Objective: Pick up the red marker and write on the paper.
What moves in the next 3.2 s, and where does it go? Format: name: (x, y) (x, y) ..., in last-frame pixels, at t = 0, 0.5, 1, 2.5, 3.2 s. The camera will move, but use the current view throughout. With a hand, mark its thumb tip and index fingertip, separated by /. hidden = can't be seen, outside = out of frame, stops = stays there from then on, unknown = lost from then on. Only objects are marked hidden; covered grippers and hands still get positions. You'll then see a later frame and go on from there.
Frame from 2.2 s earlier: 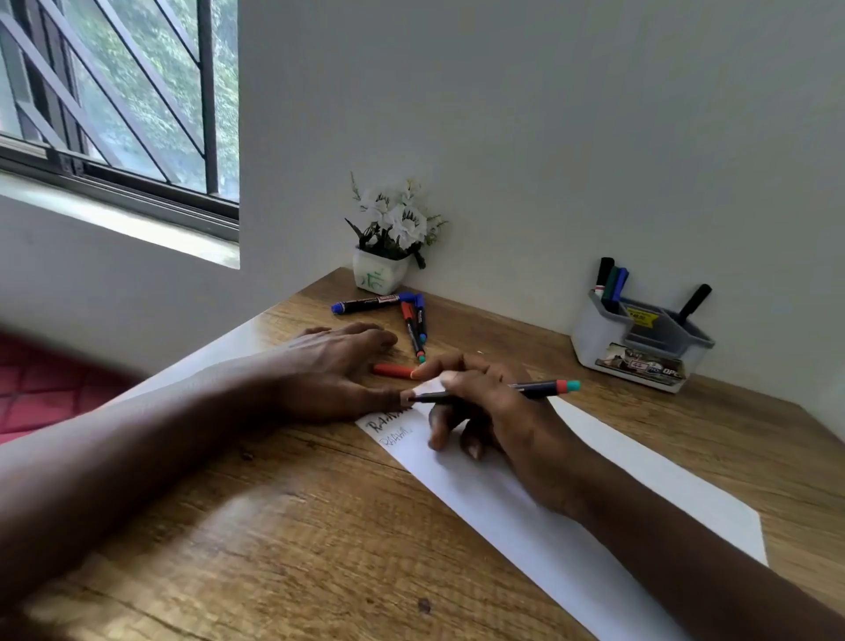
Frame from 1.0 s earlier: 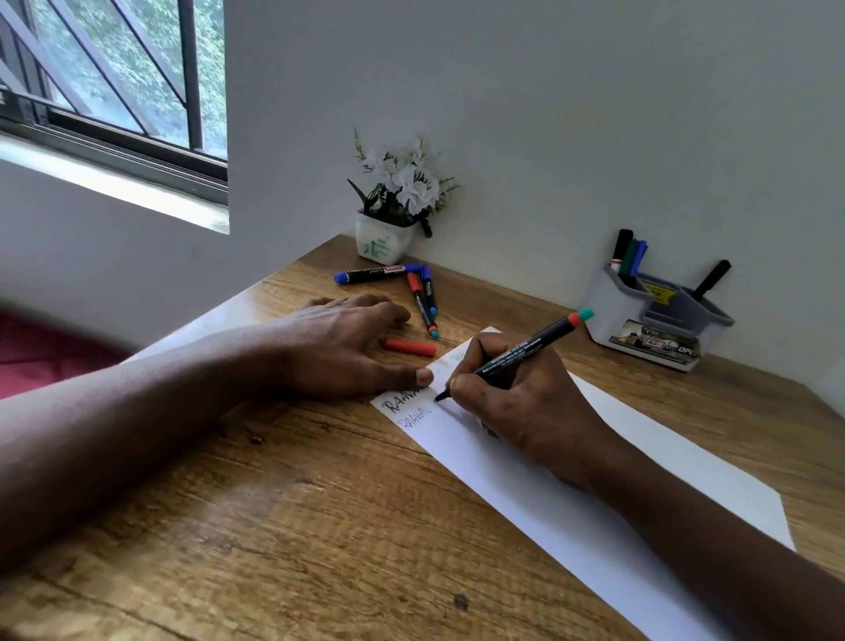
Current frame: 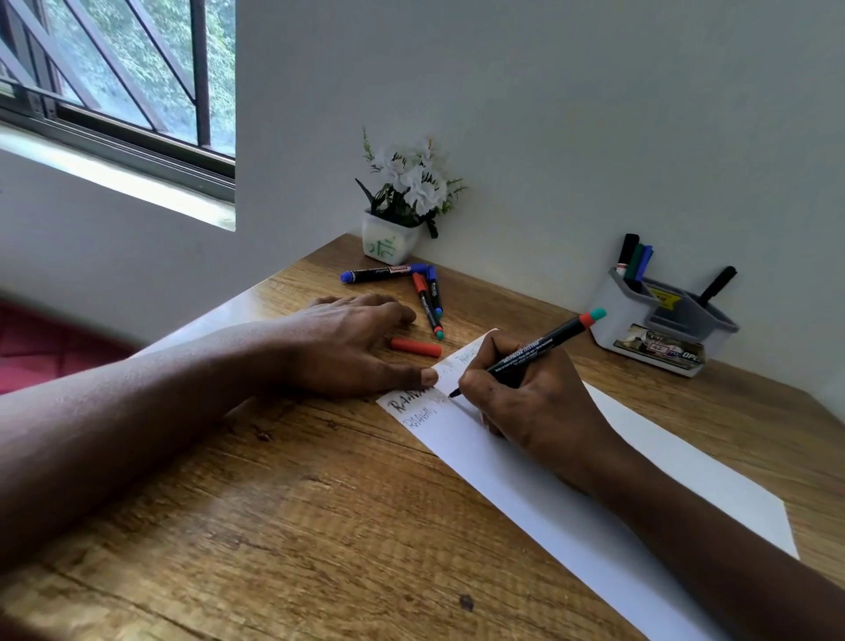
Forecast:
red marker cap: (416, 348) (416, 348) (416, 348) (424, 314) (450, 338)
left hand: (437, 372)/(420, 313) (437, 371)/(420, 312) (436, 371)/(420, 311) (412, 317)/(424, 308) (441, 339)/(455, 331)
right hand: (456, 375)/(469, 387) (458, 375)/(471, 386) (457, 372)/(469, 384) (519, 324)/(484, 312) (491, 333)/(491, 347)

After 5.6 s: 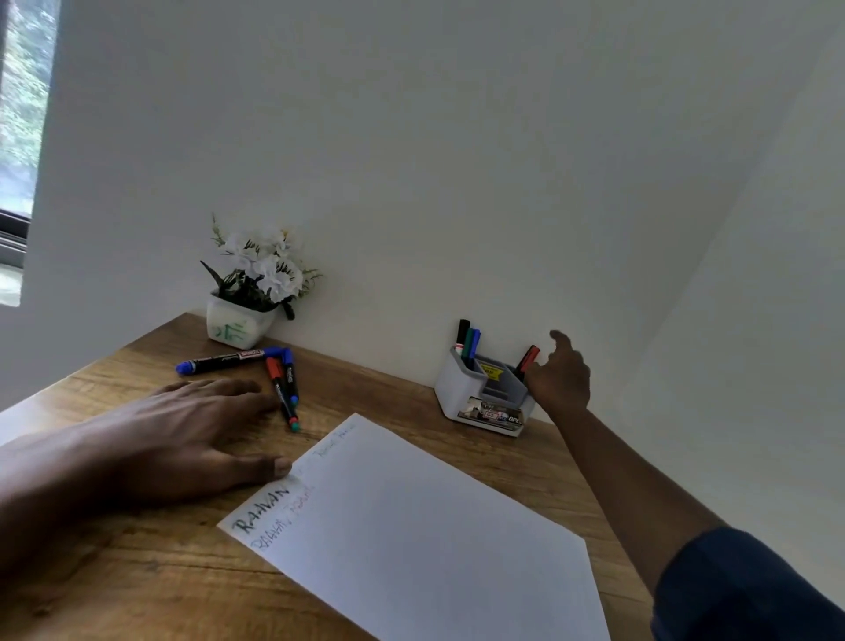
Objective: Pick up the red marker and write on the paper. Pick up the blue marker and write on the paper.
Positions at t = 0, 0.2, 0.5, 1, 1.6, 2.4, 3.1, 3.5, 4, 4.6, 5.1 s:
slim blue marker with black barrel: (291, 378) (291, 378) (291, 378) (299, 381) (359, 311) (362, 452) (366, 457) (363, 461) (404, 418) (391, 445) (390, 437)
blue marker cap: (288, 358) (288, 358) (288, 358) (308, 331) (340, 288) (324, 435) (278, 429) (261, 443) stops
right hand: (532, 367)/(552, 336) (491, 355)/(486, 321) (356, 356)/(349, 348) (288, 359)/(300, 342) (350, 311)/(350, 301) (354, 452)/(336, 425) (353, 453)/(335, 446) (360, 458)/(329, 443) (387, 388)/(371, 368) (345, 425)/(325, 447) (329, 461)/(332, 464)

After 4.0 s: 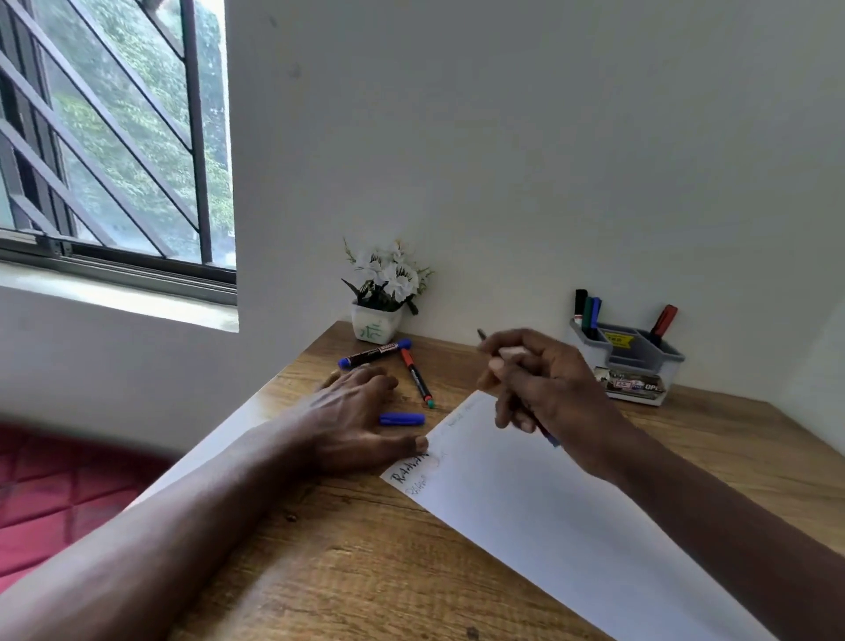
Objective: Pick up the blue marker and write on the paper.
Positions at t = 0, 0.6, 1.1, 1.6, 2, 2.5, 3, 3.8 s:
slim blue marker with black barrel: (518, 389) (509, 414) (506, 408) (508, 409) (507, 410) (507, 407) stops
right hand: (499, 363)/(482, 347) (467, 399)/(453, 417) (457, 429)/(461, 432) (462, 435)/(477, 442) (459, 435)/(474, 442) (458, 430)/(475, 438) (462, 424)/(479, 433) (464, 421)/(476, 432)

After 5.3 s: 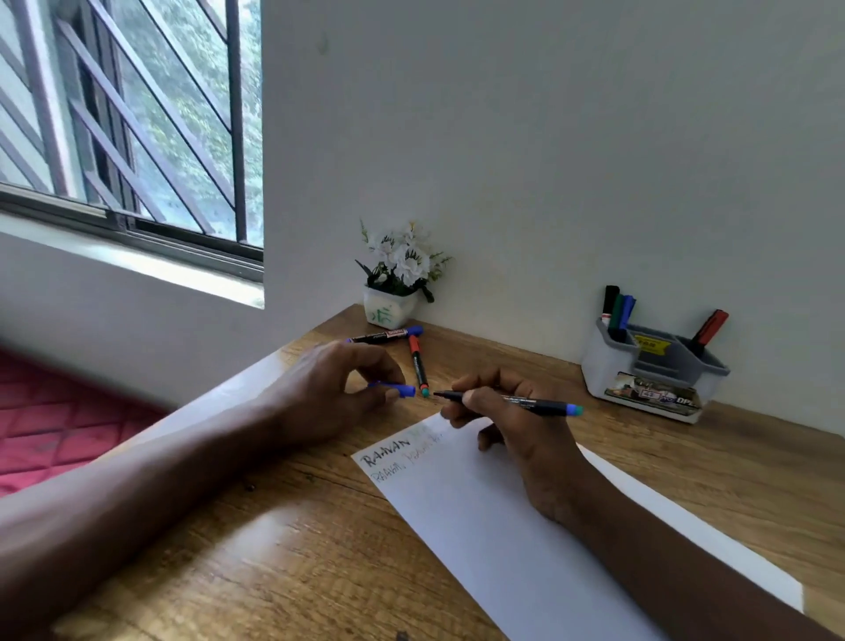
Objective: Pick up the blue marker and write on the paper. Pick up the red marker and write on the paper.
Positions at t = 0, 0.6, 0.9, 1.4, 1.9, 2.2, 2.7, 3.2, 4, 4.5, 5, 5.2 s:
slim blue marker with black barrel: (508, 402) (507, 400) (490, 404) (489, 392) (518, 379) (533, 363) (732, 323) (713, 340) (706, 342) stops
blue marker cap: (395, 390) (409, 390) (410, 397) (424, 401) (463, 360) (528, 319) (767, 295) (722, 330) (713, 331) stops
red marker with black barrel: (419, 366) (419, 366) (419, 366) (419, 366) (419, 366) (419, 366) (419, 366) (419, 366) (419, 366) (439, 360) (481, 395) (475, 408)
red marker cap: (415, 345) (415, 345) (415, 345) (415, 345) (415, 345) (415, 345) (415, 345) (415, 345) (415, 345) (424, 327) (452, 375) (444, 392)
left hand: (397, 394)/(405, 385) (408, 392)/(414, 387) (412, 402)/(418, 396) (428, 406)/(433, 401) (426, 405)/(415, 343) (435, 426)/(407, 362) (424, 420)/(410, 373) (419, 410)/(416, 356) (430, 415)/(413, 355) (432, 405)/(412, 356) (434, 383)/(441, 339) (438, 389)/(443, 379)
right hand: (468, 395)/(455, 391) (467, 391)/(466, 392) (448, 399)/(448, 402) (444, 393)/(457, 405) (477, 365)/(469, 364) (529, 358)/(516, 333) (727, 312)/(813, 268) (697, 341)/(735, 313) (438, 337)/(437, 333) (422, 337)/(427, 337) (460, 385)/(451, 382) (455, 397)/(447, 398)

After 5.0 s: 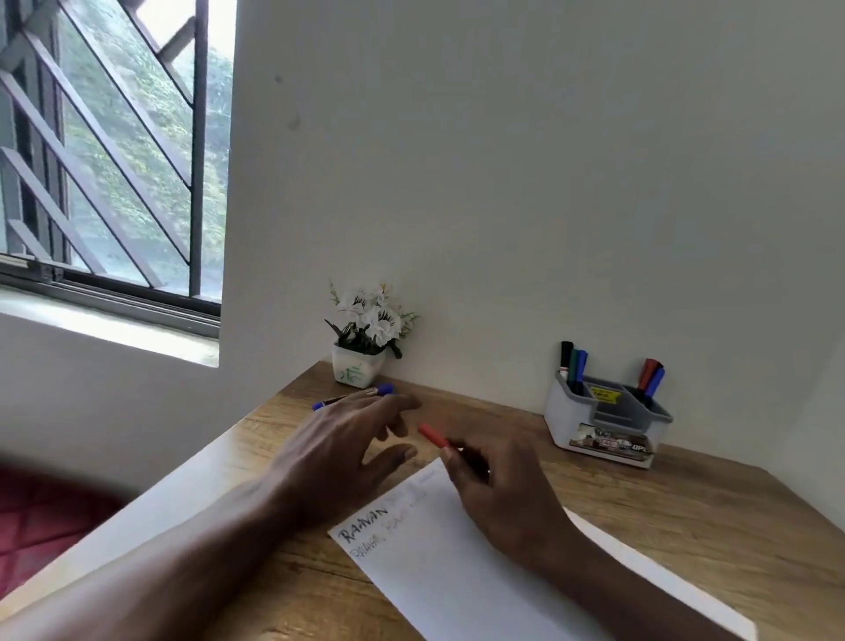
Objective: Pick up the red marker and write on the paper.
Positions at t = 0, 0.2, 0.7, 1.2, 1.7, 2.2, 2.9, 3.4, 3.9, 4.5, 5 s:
red marker with black barrel: (465, 457) (463, 472) (473, 468) (466, 468) (479, 448) (513, 458) (489, 451) (484, 449) (488, 447) stops
red marker cap: (433, 436) (428, 456) (404, 430) (394, 452) stops
left hand: (418, 448)/(422, 400) (423, 454)/(426, 442) (399, 437)/(397, 423) (408, 456)/(384, 426) (420, 471)/(377, 417) (415, 471)/(377, 420) stops
right hand: (442, 447)/(432, 444) (439, 461)/(429, 461) (451, 460)/(439, 452) (454, 456)/(438, 412) (461, 440)/(446, 426) (453, 429)/(446, 466) (447, 477)/(457, 485) (442, 466)/(453, 484) (446, 467)/(459, 480) (447, 471)/(460, 482) (449, 466)/(457, 474)

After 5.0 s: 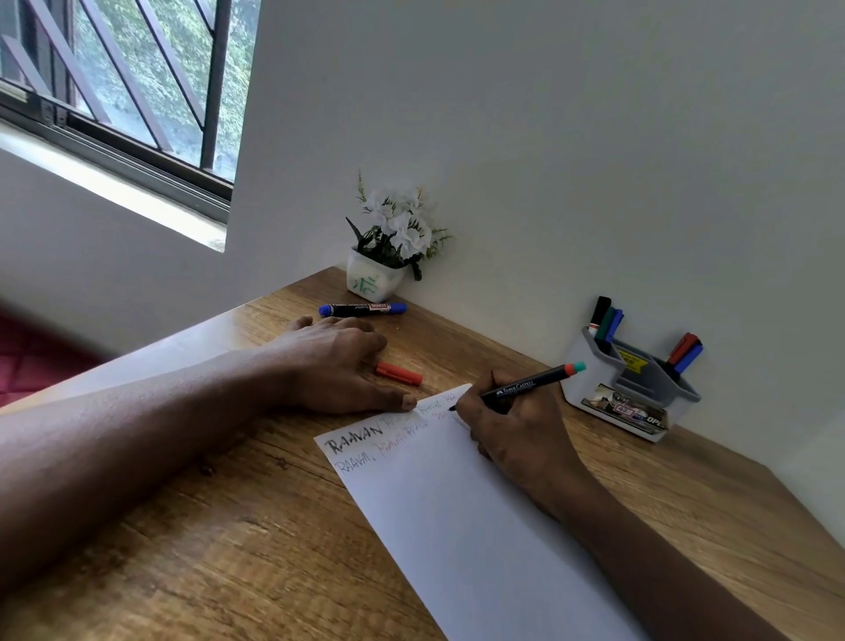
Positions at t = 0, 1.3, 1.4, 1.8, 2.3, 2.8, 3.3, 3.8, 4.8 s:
red marker with black barrel: (520, 386) (525, 384) (520, 385) (544, 391) (531, 397) (515, 396) (511, 378) (527, 373) (759, 331)
red marker cap: (399, 374) (399, 374) (399, 374) (403, 375) (419, 371) (428, 379) (445, 386) (468, 363) (807, 309)
left hand: (415, 395)/(390, 338) (414, 393)/(391, 336) (413, 392)/(391, 336) (412, 374)/(423, 346) (421, 377)/(430, 369) (431, 385)/(442, 380) (445, 394)/(453, 387) (442, 382)/(428, 347) (417, 392)/(401, 345)
right hand: (459, 397)/(466, 407) (465, 395)/(477, 407) (467, 391)/(475, 404) (499, 376)/(472, 367) (493, 383)/(480, 379) (466, 385)/(477, 388) (458, 378)/(470, 390) (496, 353)/(485, 359) (764, 325)/(840, 294)

